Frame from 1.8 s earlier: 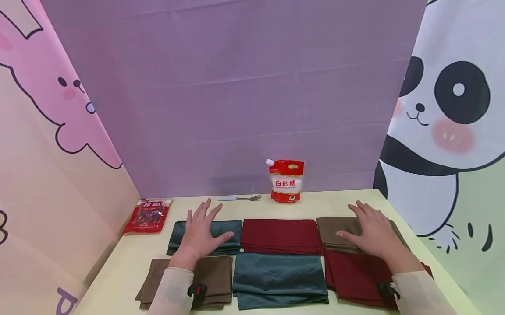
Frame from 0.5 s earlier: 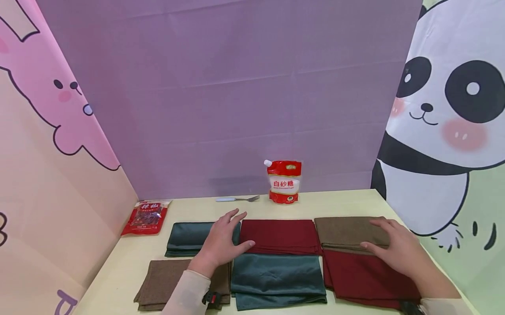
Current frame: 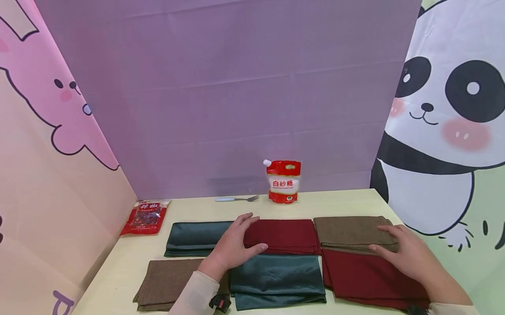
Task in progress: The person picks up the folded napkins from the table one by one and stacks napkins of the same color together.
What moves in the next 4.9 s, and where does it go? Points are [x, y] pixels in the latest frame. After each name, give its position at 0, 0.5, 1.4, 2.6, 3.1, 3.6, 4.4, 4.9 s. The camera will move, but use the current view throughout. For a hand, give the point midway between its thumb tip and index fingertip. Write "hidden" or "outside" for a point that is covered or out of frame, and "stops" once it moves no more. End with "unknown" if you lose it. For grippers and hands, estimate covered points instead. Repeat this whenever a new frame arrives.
folded dark red napkin: [373, 278] [373, 278] [373, 278] [373, 278] [373, 278] [383, 284] stops
left hand: [272, 229] [282, 231] [298, 239] [321, 254] [330, 255] [336, 252] [342, 260] [343, 257]
right hand: [378, 235] [389, 242] [398, 254] [399, 262] [402, 264] [405, 264] [406, 259] [412, 264]

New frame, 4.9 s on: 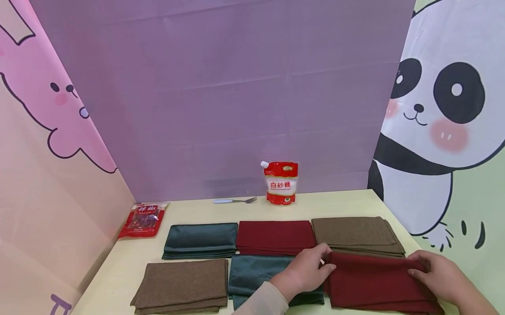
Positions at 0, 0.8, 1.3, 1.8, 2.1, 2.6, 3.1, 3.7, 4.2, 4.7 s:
folded dark red napkin: [379, 282] [378, 272] [372, 265] [368, 261] [363, 257] [358, 251] [350, 245] [338, 233] [324, 227] [309, 220]
left hand: [341, 257] [340, 247] [332, 241] [331, 243] [327, 238] [321, 230] [315, 229] [303, 222] [290, 216] [278, 212]
right hand: [409, 263] [413, 244] [408, 241] [405, 238] [403, 237] [395, 231] [387, 226] [374, 217] [362, 210] [349, 206]

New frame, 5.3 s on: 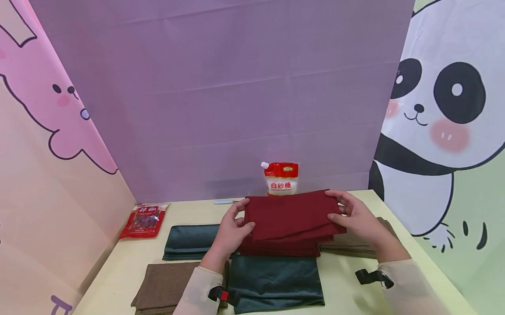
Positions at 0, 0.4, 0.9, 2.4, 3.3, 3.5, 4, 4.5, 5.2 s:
folded dark red napkin: [293, 217] [284, 213] [278, 214] [278, 227] [278, 232] stops
left hand: [262, 209] [254, 206] [251, 208] [255, 222] [255, 227] stops
right hand: [333, 202] [324, 198] [317, 202] [314, 213] [314, 218] [314, 219] [315, 221] stops

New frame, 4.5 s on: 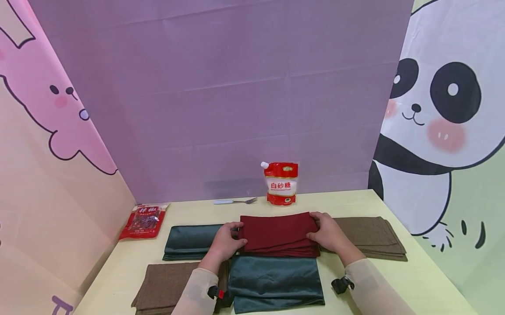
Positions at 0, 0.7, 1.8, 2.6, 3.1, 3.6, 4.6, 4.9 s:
left hand: [255, 229] [254, 229] [248, 239] [247, 256] [249, 260] [250, 263] [250, 267] [250, 268]
right hand: [316, 221] [317, 224] [319, 236] [317, 255] [316, 258] [319, 264] [322, 269] [322, 269]

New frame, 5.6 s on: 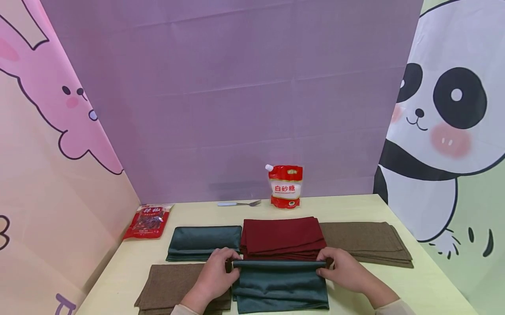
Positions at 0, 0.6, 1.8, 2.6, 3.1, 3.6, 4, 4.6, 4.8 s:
folded teal satin napkin: [280, 284] [279, 276] [282, 276] [283, 271] [282, 269] [279, 266] [276, 262] [271, 250] [269, 247]
left hand: [251, 261] [252, 252] [258, 254] [260, 259] [258, 255] [255, 251] [252, 249] [247, 241] [245, 237]
right hand: [323, 265] [322, 258] [319, 246] [319, 252] [319, 249] [317, 248] [315, 243] [310, 236] [309, 234]

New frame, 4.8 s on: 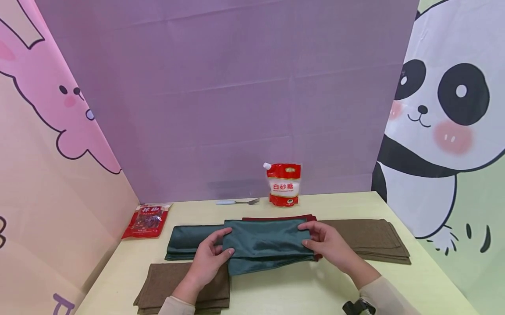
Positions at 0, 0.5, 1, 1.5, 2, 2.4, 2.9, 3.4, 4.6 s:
folded teal satin napkin: [267, 245] [258, 239] [247, 236] [236, 232] [226, 231] [219, 230] [214, 230] [210, 231] [205, 234]
left hand: [244, 236] [234, 231] [225, 229] [215, 225] [204, 223] [197, 222] [193, 221] [192, 222] [187, 224]
right hand: [308, 232] [298, 228] [287, 225] [277, 223] [266, 222] [259, 222] [253, 224] [250, 224] [245, 229]

